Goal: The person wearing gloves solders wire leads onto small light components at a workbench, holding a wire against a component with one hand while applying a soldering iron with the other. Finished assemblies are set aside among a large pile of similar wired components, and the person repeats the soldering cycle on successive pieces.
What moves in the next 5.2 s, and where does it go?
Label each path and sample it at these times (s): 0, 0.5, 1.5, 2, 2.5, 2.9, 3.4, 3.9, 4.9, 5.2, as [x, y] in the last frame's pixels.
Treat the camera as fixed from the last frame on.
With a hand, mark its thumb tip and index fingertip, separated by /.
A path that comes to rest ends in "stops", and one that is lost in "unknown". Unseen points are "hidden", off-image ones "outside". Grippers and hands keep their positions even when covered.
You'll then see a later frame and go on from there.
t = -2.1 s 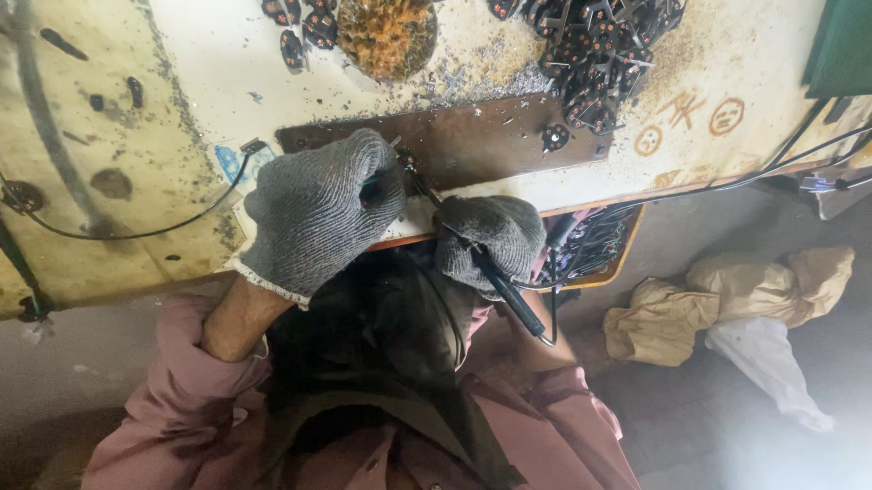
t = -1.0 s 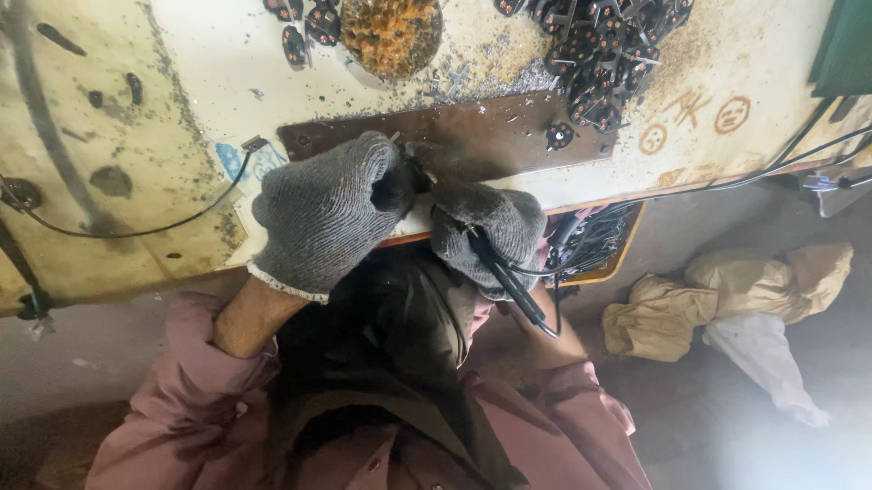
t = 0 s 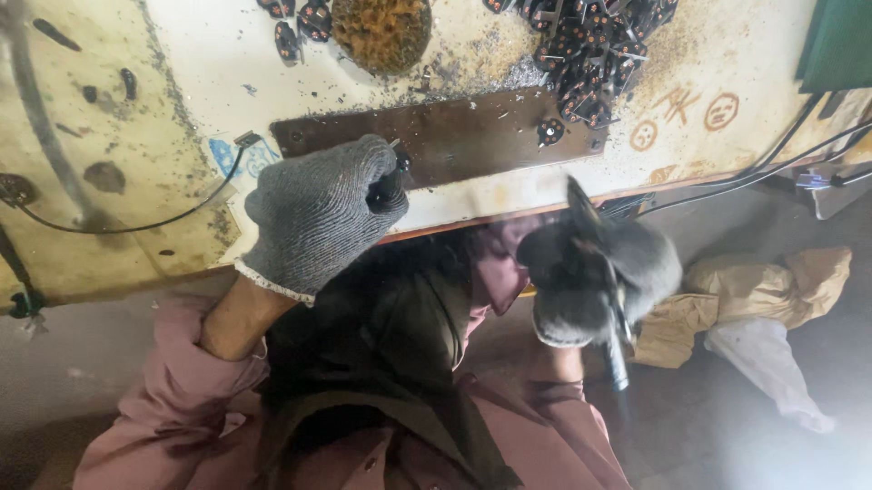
blue-handled soldering iron: [604, 279] [515, 228] [504, 208] [492, 196] [466, 197] [468, 241] [466, 245] [490, 227] [465, 205] [440, 209]
cable with red and green leads and small switch: [401, 162] [415, 171] [415, 175] [394, 207] [392, 205] [385, 185] [374, 175] [384, 180] [390, 165] [391, 155]
left hand: [396, 179]/[385, 182] [404, 189]/[394, 191] [411, 199]/[398, 190] [413, 206]/[396, 193] [415, 198]/[388, 186] [380, 199]/[377, 188] [367, 230]/[383, 202] [385, 221]/[382, 210] [385, 205]/[382, 190] [386, 216]/[390, 198]
right hand: [543, 228]/[536, 204] [483, 203]/[482, 188] [466, 180]/[479, 153] [443, 176]/[466, 141] [435, 180]/[432, 151] [415, 241]/[436, 202] [419, 232]/[429, 198] [416, 217]/[429, 195] [420, 192]/[443, 161] [428, 202]/[424, 162]

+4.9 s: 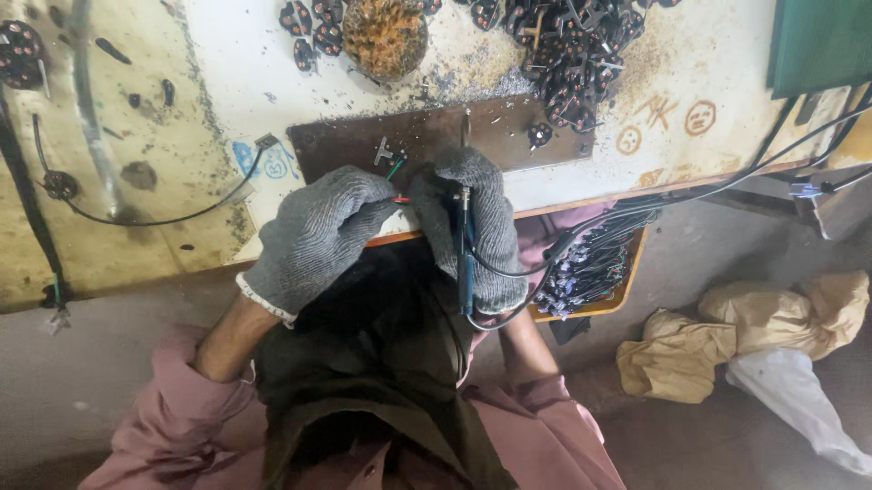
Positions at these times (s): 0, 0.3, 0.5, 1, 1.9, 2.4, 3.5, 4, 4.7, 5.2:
blue-handled soldering iron: [465, 211] [441, 217] [480, 206] [504, 206] [500, 202] [454, 207] [460, 210] [452, 210] stops
cable with red and green leads and small switch: [394, 170] [396, 165] [391, 162] [409, 173] outside [390, 188] [362, 156] [396, 172] stops
left hand: [390, 207]/[387, 193] [390, 221]/[395, 204] [394, 196]/[385, 189] [403, 205]/[404, 194] [346, 28]/[339, 19] [380, 219]/[377, 209] [360, 187]/[348, 183] [381, 186]/[380, 172] stops
right hand: [422, 200]/[443, 170] [430, 211]/[426, 172] [431, 191]/[448, 159] [421, 203]/[458, 161] [448, 178]/[480, 151] [397, 195]/[420, 153] [402, 194]/[418, 155] [406, 189]/[425, 153] [399, 198]/[423, 160] [401, 198]/[424, 157]

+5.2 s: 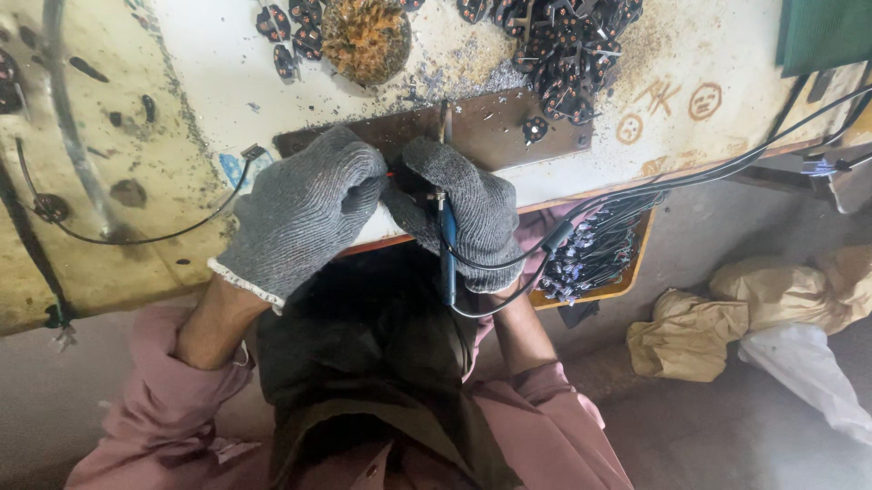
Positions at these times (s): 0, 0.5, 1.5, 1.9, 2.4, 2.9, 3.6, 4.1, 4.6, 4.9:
blue-handled soldering iron: [444, 207] [488, 255] [460, 268] [471, 253] [462, 256] [462, 267] [578, 235] [521, 225] [556, 201] [503, 192]
cable with red and green leads and small switch: [388, 174] [391, 174] [393, 181] [394, 176] [393, 175] [392, 177] [366, 176] [367, 172] [369, 172] [374, 167]
round black component with copper contacts: [534, 129] [534, 129] [534, 129] [534, 129] [534, 129] [534, 129] [534, 129] [494, 153] [514, 156] [504, 145]
left hand: [378, 185]/[373, 172] [379, 185]/[374, 173] [393, 188]/[376, 189] [388, 193]/[377, 186] [388, 197]/[377, 185] [389, 205]/[377, 188] [360, 184]/[352, 181] [356, 182]/[352, 179] [360, 182]/[353, 179] [363, 170]/[353, 176]
right hand: [395, 199]/[416, 157] [444, 213]/[451, 189] [427, 241]/[422, 229] [431, 233]/[433, 217] [424, 230]/[422, 213] [429, 237]/[425, 226] [533, 162]/[566, 156] [475, 181]/[502, 155] [529, 140]/[557, 126] [495, 123]/[506, 102]

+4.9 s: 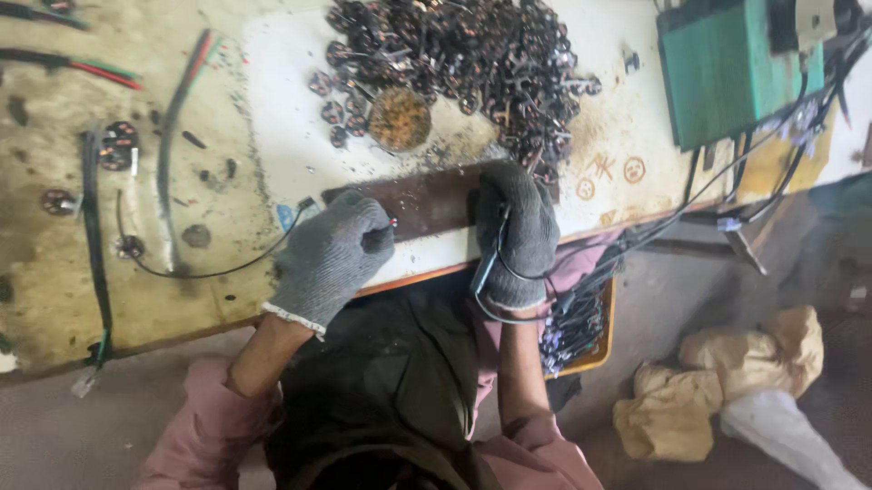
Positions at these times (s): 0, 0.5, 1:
round black component with copper contacts: [492, 205] [480, 187] [463, 207]
right hand: [485, 188]/[493, 171] [466, 204]/[490, 171] [469, 223]/[483, 195]

